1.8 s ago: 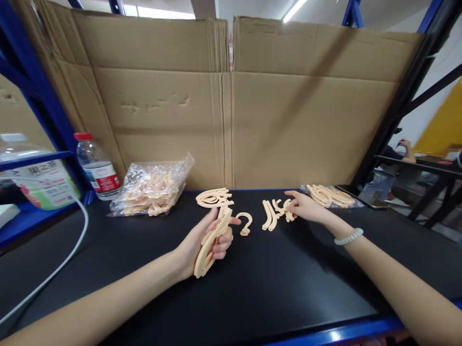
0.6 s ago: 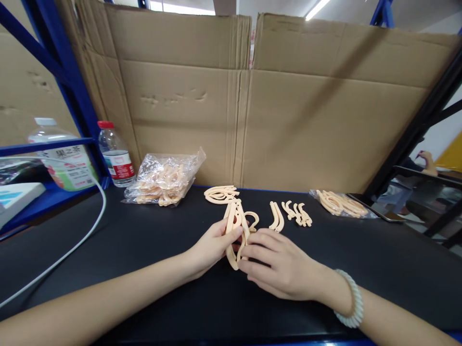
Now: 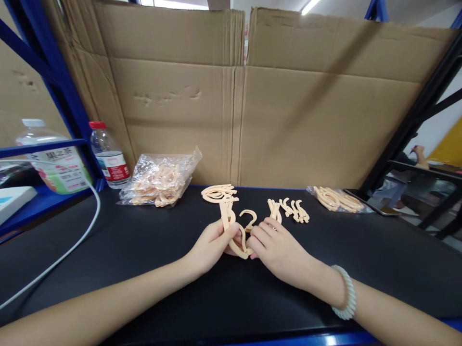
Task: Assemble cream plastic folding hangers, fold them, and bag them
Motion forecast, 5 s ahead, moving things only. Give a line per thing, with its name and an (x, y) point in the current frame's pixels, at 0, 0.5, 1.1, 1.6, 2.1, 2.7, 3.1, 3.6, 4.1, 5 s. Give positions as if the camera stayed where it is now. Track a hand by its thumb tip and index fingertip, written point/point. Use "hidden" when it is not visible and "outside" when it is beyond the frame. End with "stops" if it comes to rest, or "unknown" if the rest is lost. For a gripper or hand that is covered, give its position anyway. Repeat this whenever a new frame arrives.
cream plastic folding hanger: (232, 234) (229, 233) (226, 227) (226, 227) (231, 228) (235, 226) (236, 223) (229, 246) (232, 248) (223, 233)
curved cream hanger arm: (274, 213) (278, 210) (273, 202) (266, 210) stops
small cream hanger clip: hidden hidden hidden hidden hidden hidden (275, 223) (276, 256) (274, 263) (289, 206)
left hand: (244, 223)/(242, 238) (238, 215)/(233, 232) (232, 212)/(230, 227) (233, 212)/(230, 227) (246, 230)/(240, 231) (241, 228)/(244, 217) (234, 225)/(241, 210) (238, 233)/(243, 230) (225, 241)/(236, 240) (218, 202)/(218, 210)
right hand: (248, 245)/(252, 248) (254, 241)/(256, 252) (268, 218)/(263, 221) (265, 224)/(261, 225) (249, 254)/(233, 250) (257, 238)/(246, 218) (270, 211)/(263, 204) (254, 232)/(249, 243) (252, 241)/(251, 251) (300, 206)/(281, 204)

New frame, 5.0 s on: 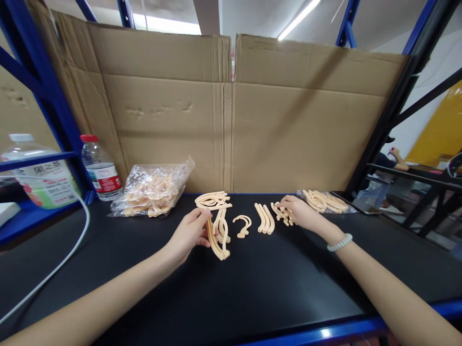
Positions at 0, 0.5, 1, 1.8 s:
cream plastic folding hanger: (217, 240) (221, 243) (230, 240) (232, 248)
left hand: (211, 210)/(211, 218) (219, 213)/(217, 219) (238, 248)/(242, 241) (235, 251)/(232, 258)
right hand: (290, 210)/(273, 209) (241, 260)/(234, 254) (244, 251)/(244, 251) (241, 252)/(243, 258)

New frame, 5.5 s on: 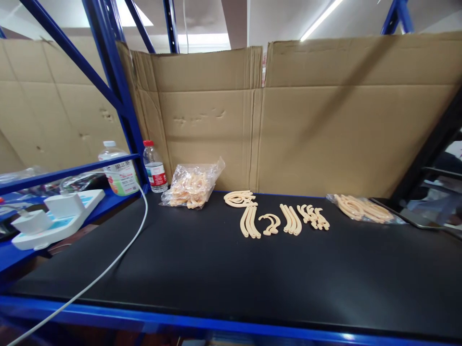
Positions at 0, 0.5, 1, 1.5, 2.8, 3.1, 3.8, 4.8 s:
cream plastic folding hanger: (240, 201) (241, 201) (242, 198) (238, 190) (233, 203) (235, 205) stops
dark smartphone: (404, 216) (404, 216) (404, 216) (404, 216) hidden hidden (415, 206) (409, 211)

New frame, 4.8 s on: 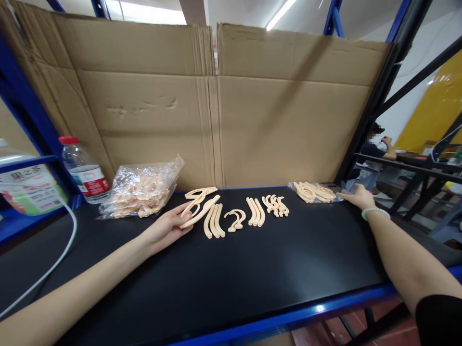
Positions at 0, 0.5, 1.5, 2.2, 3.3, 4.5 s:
cream plastic folding hanger: (199, 210) (207, 214) (212, 228) (219, 261) (207, 263) (218, 257)
small cream hanger clip: hidden hidden (231, 210) (249, 224) (263, 223) (263, 206)
left hand: (193, 216)/(197, 202) (205, 220)/(200, 201) (214, 226)/(210, 217) (232, 241)/(230, 240) (234, 238)/(230, 255) (220, 220)/(230, 227)

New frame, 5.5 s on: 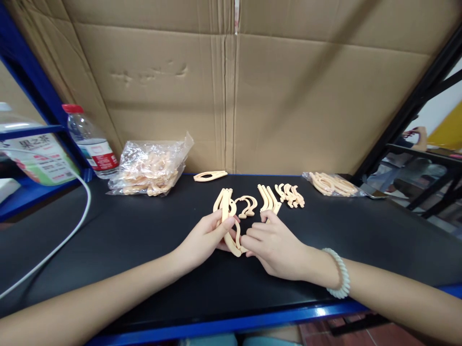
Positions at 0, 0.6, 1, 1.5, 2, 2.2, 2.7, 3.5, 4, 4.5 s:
cream plastic folding hanger: (230, 231) (227, 228) (229, 228) (229, 232) (227, 232) (226, 232) (229, 232) (232, 218) (222, 242) (223, 256)
curved cream hanger arm: (274, 213) (278, 183) (261, 195) (257, 198) stops
small cream hanger clip: hidden hidden hidden hidden hidden hidden hidden hidden (265, 242) (275, 252)
left hand: (243, 218)/(238, 225) (235, 211)/(236, 221) (235, 211)/(237, 221) (234, 210)/(237, 222) (231, 211)/(234, 223) (230, 211)/(234, 224) (237, 222)/(238, 216) (233, 215)/(237, 204) (233, 221)/(242, 210) (230, 232)/(236, 236)
right hand: (250, 245)/(249, 251) (271, 199)/(265, 200) (260, 206)/(255, 208) (260, 210)/(252, 210) (261, 215)/(259, 212) (265, 216)/(260, 210) (252, 230)/(239, 225) (251, 219)/(240, 202) (249, 221)/(246, 208) (245, 228)/(250, 246)

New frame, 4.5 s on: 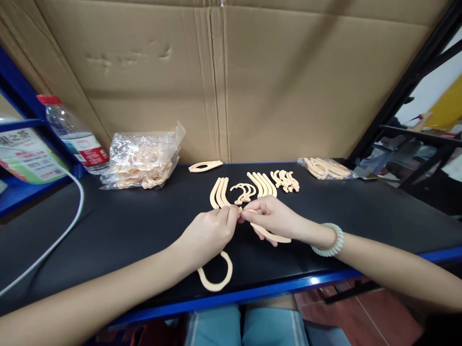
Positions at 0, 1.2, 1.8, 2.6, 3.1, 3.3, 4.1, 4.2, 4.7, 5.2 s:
cream plastic folding hanger: (220, 240) (178, 226) (216, 214) (220, 203) (220, 218) (219, 218) hidden hidden hidden hidden
small cream hanger clip: (269, 232) (272, 180) (272, 178) hidden hidden hidden hidden hidden hidden hidden
left hand: (227, 218)/(232, 222) (206, 182)/(207, 192) (206, 179)/(201, 192) (208, 187)/(199, 179) (235, 221)/(231, 224) (235, 222)/(230, 231) (213, 206)/(214, 212) (213, 207)/(215, 212) (230, 226)/(236, 204) (226, 225)/(230, 197)
right hand: (240, 213)/(246, 229) (281, 182)/(264, 180) (246, 242)/(226, 246) (247, 208)/(245, 207) (237, 226)/(243, 222) (236, 229)/(242, 223) (250, 193)/(245, 196) (247, 197)/(242, 199) (273, 188)/(265, 171) (272, 178)/(267, 171)

